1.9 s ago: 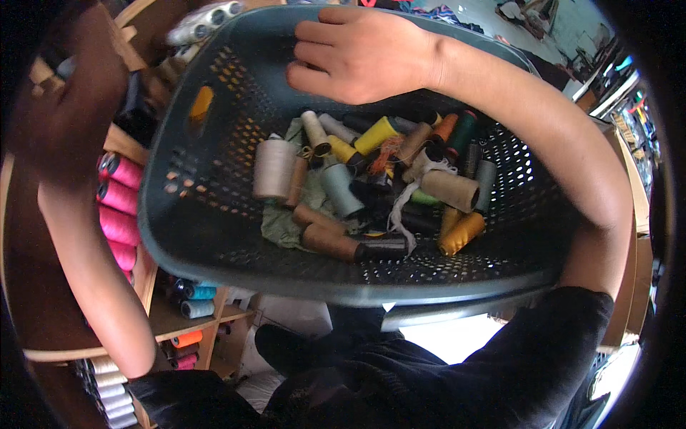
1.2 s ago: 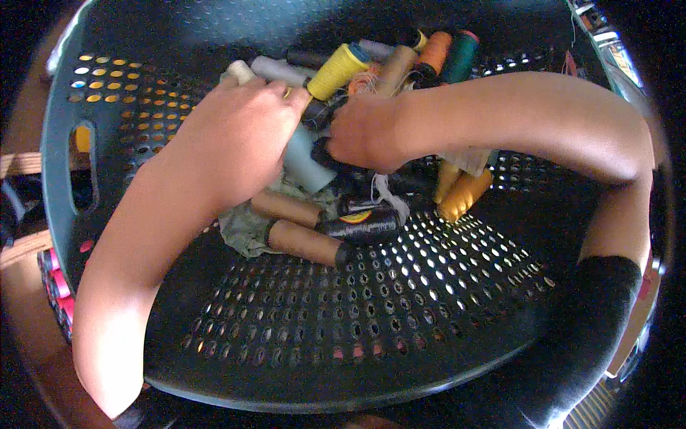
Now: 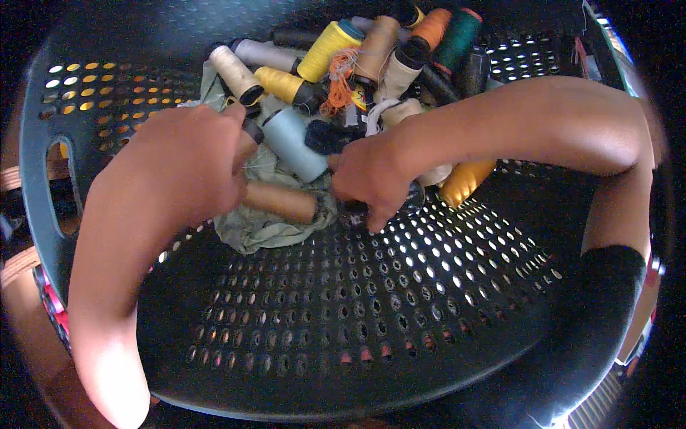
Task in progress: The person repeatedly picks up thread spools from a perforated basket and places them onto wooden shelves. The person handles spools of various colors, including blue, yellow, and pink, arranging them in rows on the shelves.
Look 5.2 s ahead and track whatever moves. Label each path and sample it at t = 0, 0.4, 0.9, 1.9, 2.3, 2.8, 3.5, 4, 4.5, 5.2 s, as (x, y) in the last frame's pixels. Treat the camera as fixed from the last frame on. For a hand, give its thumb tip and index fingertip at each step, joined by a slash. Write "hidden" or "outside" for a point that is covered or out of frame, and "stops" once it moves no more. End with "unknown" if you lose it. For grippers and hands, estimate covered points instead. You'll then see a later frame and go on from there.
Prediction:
black spool with yellow label: (375, 210) (354, 186) (322, 149) (249, 141) hidden hidden outside outside stops
glossy black thread spool: (406, 175) (406, 175) (406, 175) hidden hidden hidden outside outside stops
brown spool with black core: (244, 144) (253, 181) (264, 220) stops
left hand: (232, 193)/(229, 156) (256, 221)/(250, 194) (288, 165)/(263, 105) (232, 169)/(244, 95) (189, 82)/outside outside outside outside outside outside
right hand: (380, 230)/(358, 200) (391, 238)/(360, 204) (308, 160)/(313, 128) (377, 184)/(358, 163) (355, 56)/(280, 30) unknown

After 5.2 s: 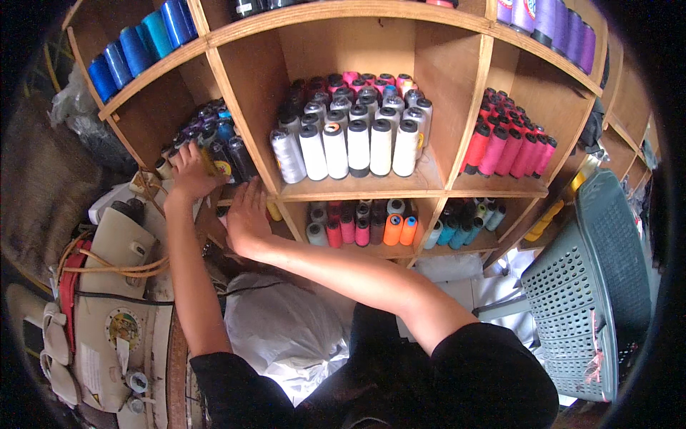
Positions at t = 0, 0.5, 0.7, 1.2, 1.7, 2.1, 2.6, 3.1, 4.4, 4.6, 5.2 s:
orange thread spool: (614, 314) (614, 314) (614, 314) (614, 314) (614, 314) (614, 314) (614, 314) (614, 314) (614, 314) (614, 314) (610, 328)
tan thread spool: (598, 305) (598, 305) (598, 305) (598, 305) (598, 305) (598, 308) (599, 310) hidden (597, 307) (603, 305) (625, 296)
left hand: (225, 181)/(188, 140) (219, 180)/(184, 138) (231, 167)/(208, 134) (542, 209)/(547, 170) (592, 232)/(589, 225) (586, 239)/(577, 240) (602, 232)/(606, 230) (581, 228)/(584, 219) (609, 275)/(610, 269) (608, 280)/(607, 276) (601, 281)/(602, 278)
right hand: (234, 212)/(247, 184) (261, 233)/(260, 198) (306, 230)/(308, 216) (523, 223)/(527, 220) (632, 255)/(635, 248) (599, 307)/(601, 300) (563, 347)/(574, 312) (574, 335)/(579, 318) (553, 305)/(556, 302) (556, 296)/(560, 292) (587, 345)/(595, 326)

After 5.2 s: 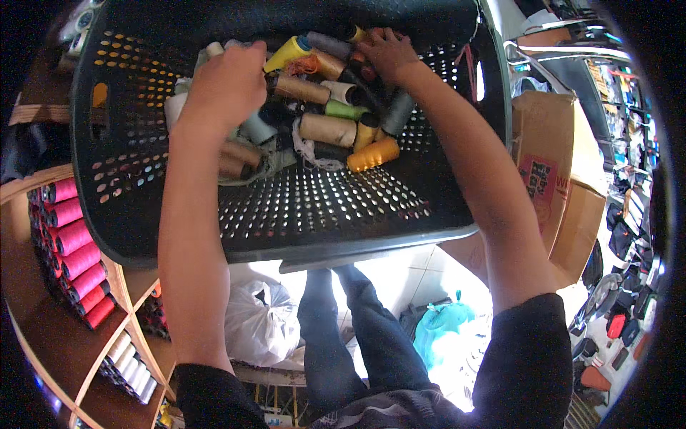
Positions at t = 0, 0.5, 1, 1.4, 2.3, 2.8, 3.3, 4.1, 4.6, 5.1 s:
orange thread spool: (366, 64) (366, 62) (281, 70) (243, 41) hidden hidden outside outside stops
dark green thread spool: (388, 56) (357, 35) (335, 34) outside hidden hidden outside outside hidden hidden
left hand: (259, 73)/(258, 61) (278, 64)/(275, 33) (306, 84)/(293, 39) (272, 49)/(255, 20) outside outside outside outside outside (110, 428)/outside
right hand: (371, 71)/(355, 44) (350, 57)/(355, 38) (306, 41)/(327, 42) outside/(335, 2) outside outside outside outside (118, 428)/(98, 426) (112, 421)/(95, 416)

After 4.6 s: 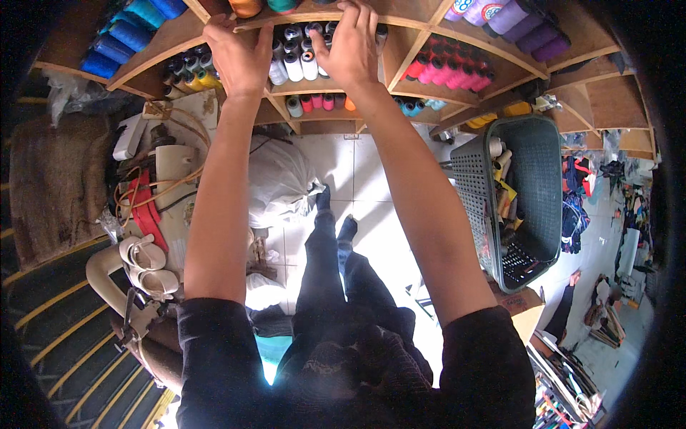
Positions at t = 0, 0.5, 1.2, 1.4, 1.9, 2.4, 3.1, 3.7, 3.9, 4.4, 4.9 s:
golden yellow thread spool: (485, 242) (485, 242) (485, 242) (485, 242) (485, 242) (485, 242) (485, 242) (485, 242) (482, 237) (488, 229) (517, 223)
left hand: (272, 24)/(226, 17) (303, 6)/(228, 0) (286, 9)/(236, 18) (283, 9)/(235, 18) (282, 35)/(235, 25) (351, 153)/(338, 128) (458, 216)/(474, 200) (463, 227)/(467, 206) (460, 226)/(468, 210) (463, 225)/(469, 210) (489, 213)/(477, 196)
right hand: (316, 25)/(343, 2) (318, 19)/(338, 2) (291, 11)/outside (289, 11)/outside (283, 25)/outside (452, 218)/(462, 208) (478, 206)/(477, 203) (459, 243)/(460, 238) (459, 241)/(459, 238) (454, 231)/(463, 233) (486, 217)/(477, 220)

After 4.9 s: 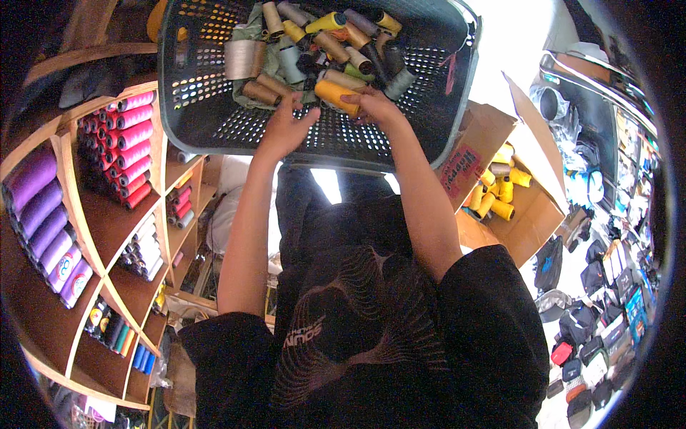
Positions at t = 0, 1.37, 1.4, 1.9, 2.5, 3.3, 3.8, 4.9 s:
golden yellow thread spool: (338, 97) (283, 102) (282, 102) (279, 98) (235, 195) (129, 326) (105, 319) (106, 323)
tan thread spool: (331, 47) (331, 47) (331, 47) (333, 52) (385, 62) (139, 299) (95, 306) (98, 315)
left hand: (317, 110)/(297, 100) (278, 97)/(280, 97) (277, 97)/(280, 97) (276, 91)/(285, 91) (231, 172)/(248, 155) (129, 307)/(125, 312) (108, 306)/(104, 315) (111, 294)/(108, 304)
right hand: (335, 95)/(344, 91) (338, 88)/(349, 76) (338, 78)/(350, 65) (338, 63)/(359, 48) (399, 49)/(423, 37) (151, 287)/(134, 262) (107, 291)/(89, 284) (103, 275)/(93, 270)

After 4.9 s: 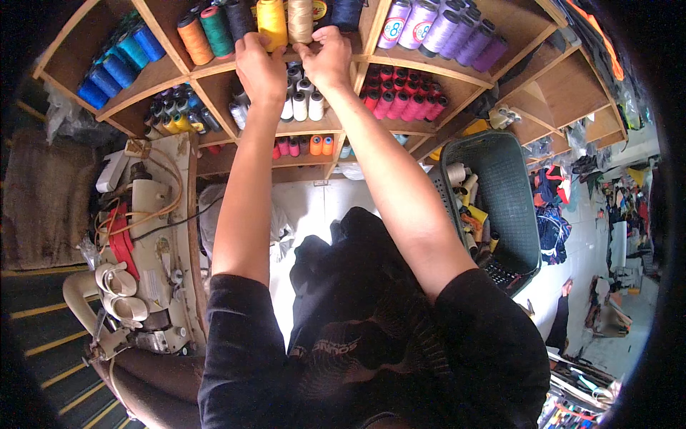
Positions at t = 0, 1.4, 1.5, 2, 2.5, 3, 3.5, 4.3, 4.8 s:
yellow spool with blue core: (478, 215) (478, 215) (478, 215) (478, 215) (478, 215) (477, 214) (462, 220) stops
left hand: (278, 49)/(265, 39) (362, 214)/(369, 199) (383, 227)/(392, 217) (439, 236)/(441, 231) (436, 220)/(437, 211) (432, 210)/(442, 210) (431, 213)/(442, 205) (432, 215)/(445, 207) (468, 216)/(467, 207)
right hand: (295, 46)/(316, 37) (427, 281)/(425, 278) (440, 284)/(437, 282) (445, 237)/(445, 236) (446, 249)/(449, 247) (462, 215)/(469, 212) (452, 219)/(455, 229) (458, 234)/(469, 233) (477, 220)/(469, 218)

